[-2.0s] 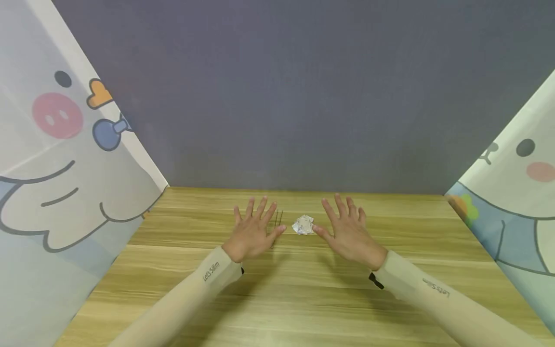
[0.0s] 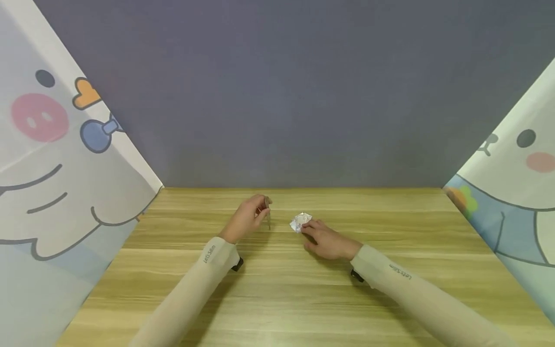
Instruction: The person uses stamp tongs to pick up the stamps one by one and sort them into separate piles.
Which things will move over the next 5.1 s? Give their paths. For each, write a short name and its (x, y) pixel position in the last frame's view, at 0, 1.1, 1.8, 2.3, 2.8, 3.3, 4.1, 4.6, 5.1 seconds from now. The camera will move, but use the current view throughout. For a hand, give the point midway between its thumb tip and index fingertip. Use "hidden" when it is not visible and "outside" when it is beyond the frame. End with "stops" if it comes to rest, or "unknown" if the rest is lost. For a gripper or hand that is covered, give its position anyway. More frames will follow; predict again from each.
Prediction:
metal stamp tongs: (269, 213) (281, 207) (291, 204) stops
left hand: (269, 211) (282, 205) (291, 203) (292, 203) (292, 202) (291, 201) (294, 206) stops

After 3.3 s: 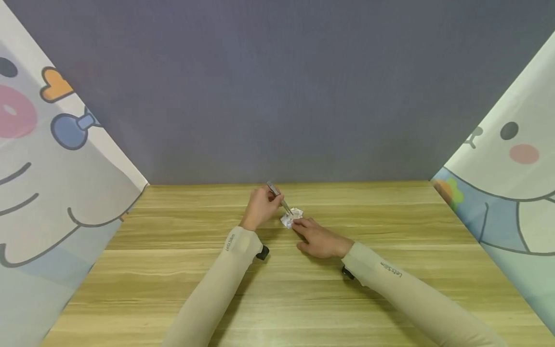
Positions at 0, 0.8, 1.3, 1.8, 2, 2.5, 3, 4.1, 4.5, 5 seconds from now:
metal stamp tongs: (279, 199) (282, 202) (283, 202) (280, 200) (278, 198) (254, 189) (238, 188) (216, 194) stops
small white stamp: hidden hidden hidden hidden (287, 218) (267, 209) (252, 207) (227, 215) stops
left hand: (281, 198) (284, 202) (287, 206) (284, 204) (280, 201) (256, 192) (239, 191) (216, 198) (215, 205) (215, 194)

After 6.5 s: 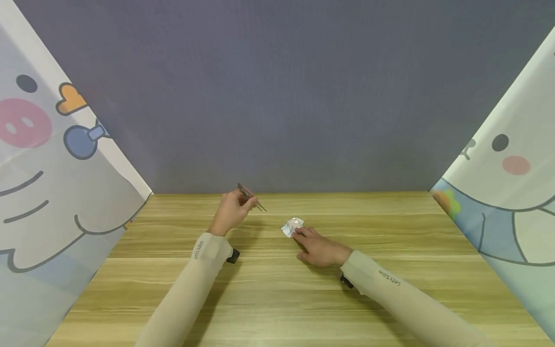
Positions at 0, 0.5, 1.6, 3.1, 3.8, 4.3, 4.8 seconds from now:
metal stamp tongs: (251, 198) (261, 201) (276, 209) (282, 213) stops
left hand: (254, 202) (264, 204) (278, 211) (284, 215) stops

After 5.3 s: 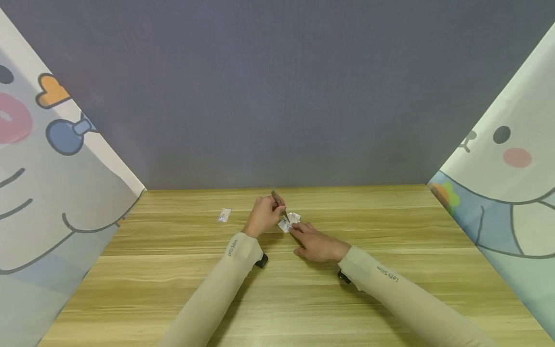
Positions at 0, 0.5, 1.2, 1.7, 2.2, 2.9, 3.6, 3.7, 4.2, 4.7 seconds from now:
metal stamp tongs: (281, 206) (280, 204) (265, 193) (249, 190) (231, 193) (231, 203) (239, 207) (240, 207) (239, 207) (235, 200)
small white stamp: hidden hidden (278, 213) (262, 206) (253, 227) (253, 227) (253, 227) (253, 227) (253, 225) (249, 218)
left hand: (284, 209) (283, 208) (268, 195) (252, 193) (234, 198) (231, 206) (239, 209) (239, 209) (240, 208) (236, 202)

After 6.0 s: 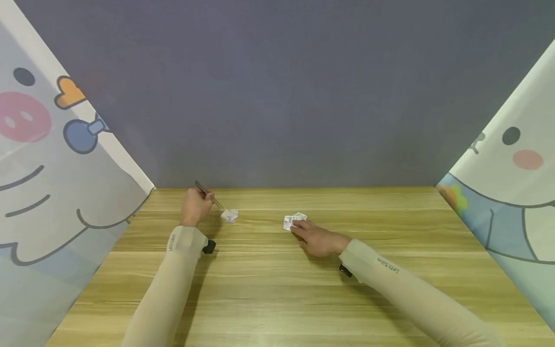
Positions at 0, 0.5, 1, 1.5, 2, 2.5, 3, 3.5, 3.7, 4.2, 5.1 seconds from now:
metal stamp tongs: (209, 196) (235, 194) (255, 198) (271, 203) (273, 203) (273, 202) (277, 204) (273, 200) (269, 197) (268, 194) (294, 190)
small white stamp: hidden hidden hidden hidden hidden hidden (288, 223) (285, 217) (283, 214) (282, 209) (307, 206)
left hand: (208, 197) (233, 195) (258, 201) (273, 206) (276, 206) (276, 205) (280, 207) (276, 202) (273, 200) (272, 196) (297, 192)
right hand: (293, 239) (293, 239) (293, 239) (293, 240) (292, 241) (292, 241) (292, 241) (291, 241) (292, 238) (295, 235) (325, 225)

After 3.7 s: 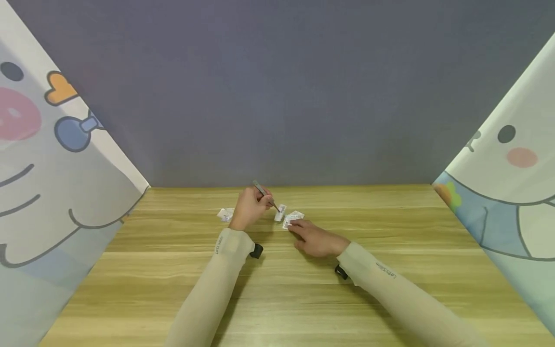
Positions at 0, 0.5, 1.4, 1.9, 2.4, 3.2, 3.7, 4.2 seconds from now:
metal stamp tongs: (266, 196) (266, 193) (291, 189) (324, 193) (335, 199) (336, 200) (339, 201) (327, 195)
small white stamp: (280, 213) (280, 208) (305, 205) (334, 206) (343, 212) (342, 212) (346, 215) (351, 217)
left hand: (270, 199) (269, 195) (295, 190) (327, 191) (339, 198) (340, 203) (343, 202) (331, 195)
right hand: (289, 237) (292, 234) (323, 224) (340, 220) (348, 224) (351, 215) (355, 218) (355, 225)

